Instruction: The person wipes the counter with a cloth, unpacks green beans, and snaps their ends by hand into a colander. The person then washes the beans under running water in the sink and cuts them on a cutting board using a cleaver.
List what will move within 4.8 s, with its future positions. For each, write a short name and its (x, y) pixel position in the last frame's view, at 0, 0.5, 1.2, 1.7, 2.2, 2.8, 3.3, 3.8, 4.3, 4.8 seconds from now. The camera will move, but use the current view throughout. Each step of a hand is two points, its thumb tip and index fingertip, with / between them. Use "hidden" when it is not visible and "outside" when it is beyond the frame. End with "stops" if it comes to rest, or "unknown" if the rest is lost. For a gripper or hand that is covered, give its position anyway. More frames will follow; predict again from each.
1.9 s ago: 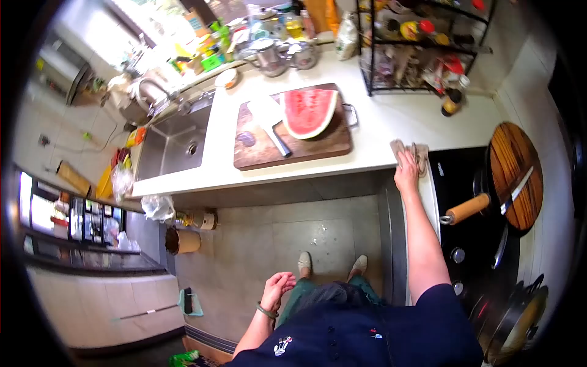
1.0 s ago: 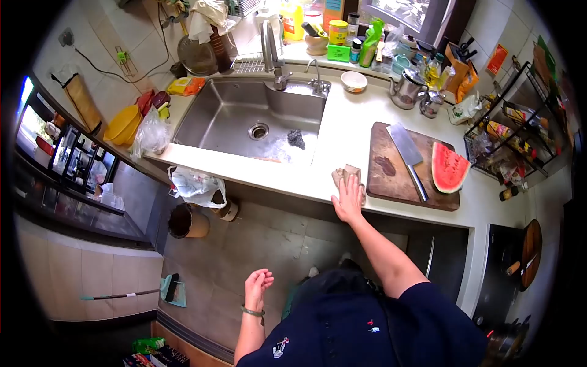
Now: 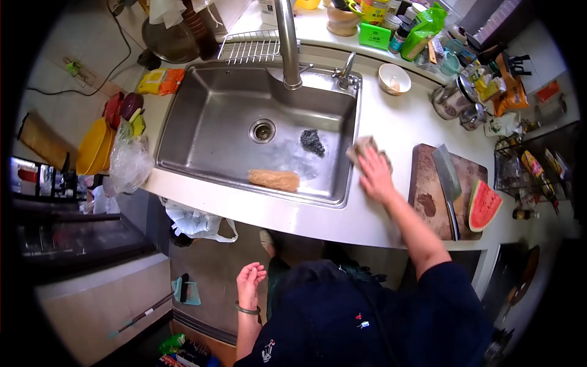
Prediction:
beige wiping cloth: (367, 153) (276, 211) (196, 146) (163, 186) (207, 168) (288, 147) (294, 137) (295, 172) (335, 120) (270, 10)
left hand: (254, 268)/(257, 264) (192, 246)/(197, 243) (177, 272)/(180, 268) (181, 255)/(186, 252) (179, 273)/(183, 269) (197, 243)/(202, 240) (212, 224)/(217, 214) (275, 169)/(275, 160) (342, 82)/(339, 73) (252, 9)/(261, 9)
right hand: (361, 178)/(361, 157) (267, 240)/(264, 217) (189, 142)/(191, 135) (163, 187)/(157, 178) (204, 163)/(200, 159) (283, 145)/(282, 129) (311, 123)/(307, 97) (308, 173)/(310, 152) (367, 172)/(369, 160) (404, 219)/(408, 213)

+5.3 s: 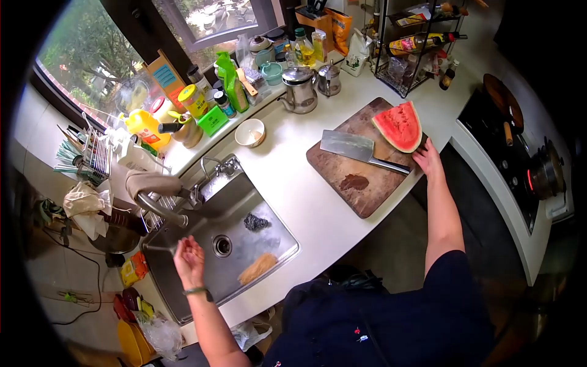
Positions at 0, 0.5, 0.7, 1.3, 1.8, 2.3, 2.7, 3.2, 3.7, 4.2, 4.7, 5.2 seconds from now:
watermelon wedge: (400, 126) (389, 125) (390, 124) (364, 138) (258, 232) (185, 292) (144, 298) (138, 294) stops
clear plastic bag for green beans: (156, 332) (156, 332) (156, 332) (156, 332) (156, 332) (156, 332) (156, 332) (156, 332) (156, 332) (156, 332) (157, 345) (181, 352)
clear plastic bag with brown contents: (169, 338) (169, 338) (169, 338) (169, 338) (169, 338) (169, 338) (169, 338) (169, 338) (169, 338) (169, 338) (151, 349) (174, 350)
bunch of green beans: (156, 340) (156, 340) (156, 340) (156, 340) (156, 340) (156, 340) (156, 340) (156, 340) (156, 340) (156, 340) (153, 353) (171, 363)
left hand: (179, 241)/(184, 240) (225, 250)/(232, 247) (228, 253)/(234, 249) (224, 294)/(228, 290) (228, 310)/(230, 299) (228, 355)/(228, 346) outside outside (143, 361)/outside (138, 357)/(139, 355) (137, 366)/(136, 362) (158, 365)/(156, 358)
right hand: (426, 137)/(421, 141) (400, 138)/(400, 133) (394, 139)/(395, 135) (376, 156)/(372, 151) (285, 246)/(277, 235) (199, 297)/(195, 288) (152, 305)/(151, 297) (143, 302)/(143, 290) (149, 327)/(152, 312) (166, 353)/(144, 350) (135, 345)/(130, 348) (151, 351)/(144, 347)

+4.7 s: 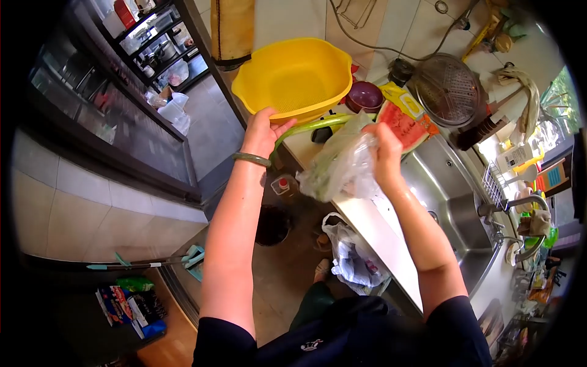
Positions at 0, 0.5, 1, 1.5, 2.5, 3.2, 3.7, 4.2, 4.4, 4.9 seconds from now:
yellow plastic colander: (293, 78) (342, 133) (462, 288) (472, 315) (477, 324) stops
clear plastic bag for green beans: (338, 161) (432, 279) (488, 348) hidden (523, 317) (502, 322) (508, 313) (512, 313) (511, 320) (500, 332)
clear plastic bag with brown contents: (362, 174) (462, 293) (489, 361) (485, 366) (505, 336) (498, 347) (512, 333) (523, 320) (523, 326) (523, 326)
bunch of green beans: (332, 161) (440, 287) (493, 351) (508, 357) (524, 320) (504, 328) (513, 328) (517, 336) stops
left hand: (275, 109)/(281, 104) (319, 178)/(323, 166) (435, 313)/(437, 304) (452, 328)/(456, 315) (495, 337)/(501, 327) (500, 341)/(505, 331) (522, 310)/(519, 309) (526, 310)/(526, 307) (522, 319)/(524, 316) (508, 345)/(506, 346)
right hand: (373, 145)/(367, 131) (482, 279)/(488, 268) (507, 352)/(512, 349) unknown

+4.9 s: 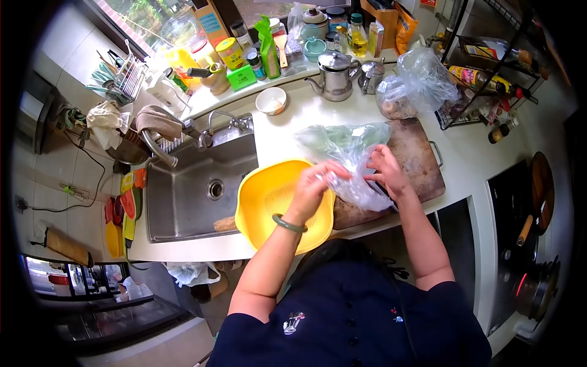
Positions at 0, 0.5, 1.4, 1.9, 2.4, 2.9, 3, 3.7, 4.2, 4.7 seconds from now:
clear plastic bag for green beans: (350, 159) (346, 170) (378, 132) (368, 142) (355, 144) (351, 139) (350, 145) (393, 151) (387, 144) (380, 148)
bunch of green beans: (344, 140) (344, 140) (344, 140) (344, 140) (344, 140) (330, 157) (336, 158) (371, 150) (381, 154) (368, 170)
left hand: (334, 177)/(344, 177) (276, 162)/(308, 147) (373, 165)/(363, 117) (339, 153)/(352, 134) (298, 141)/(310, 123) (318, 138)/(329, 131) (316, 139)/(329, 135) (376, 155)/(382, 136) (351, 137)/(358, 130) (339, 138)/(348, 144)
right hand: (369, 159)/(369, 149) (374, 160)/(374, 163) (374, 194)/(382, 190) (366, 154)/(368, 152) (392, 167)/(385, 154) (340, 160)/(337, 154) (346, 151)/(343, 147) (362, 153)/(361, 138) (383, 167)/(384, 139) (353, 182)/(365, 149)

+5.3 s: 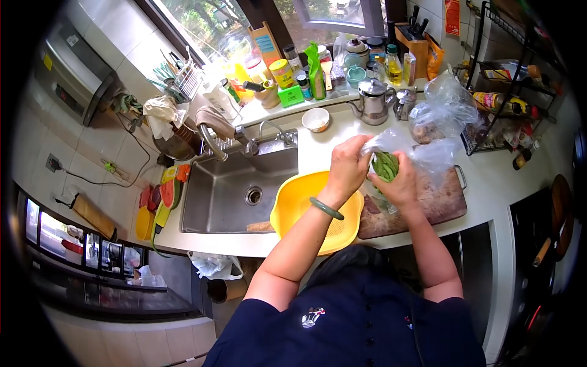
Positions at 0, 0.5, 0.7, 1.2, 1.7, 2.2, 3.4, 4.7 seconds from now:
clear plastic bag for green beans: (399, 156) (387, 165) (385, 171) (382, 179) (363, 216) (245, 233) (199, 289) (226, 285)
bunch of green beans: (385, 167) (383, 173) (389, 176) (419, 182) (441, 175) (413, 189) hidden hidden
left hand: (370, 149)/(371, 138) (363, 143)/(373, 150) (363, 145)/(371, 152) (369, 159)/(375, 155) (355, 211)/(359, 200) (231, 245)/(236, 241) (197, 290)/(200, 293) (224, 290)/(222, 287)
right hand: (376, 173)/(392, 157) (366, 190)/(375, 166) (373, 193)/(377, 173) (423, 172)/(425, 162) (476, 157)/(472, 152) (432, 164)/(425, 166) (273, 293)/(280, 296) (275, 279)/(279, 284)

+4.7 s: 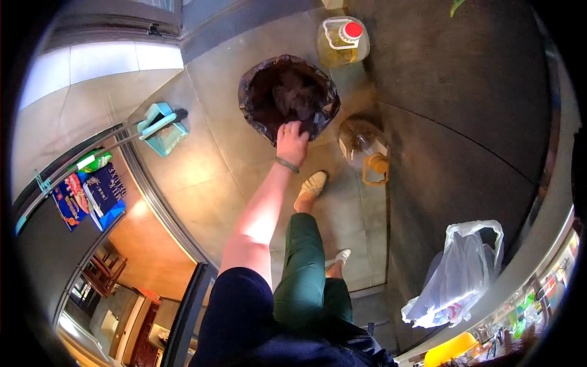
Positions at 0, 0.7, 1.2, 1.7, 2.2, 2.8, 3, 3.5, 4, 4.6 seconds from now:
trash bin with black liner: (289, 99) (286, 98) (285, 114) stops
left hand: (302, 140)/(308, 130) (274, 135)/(278, 131) (287, 198)/(291, 189) outside outside outside outside outside outside outside
right hand: (399, 335)/(394, 339) (400, 364)/outside outside outside (432, 363)/(435, 364) outside outside outside outside outside

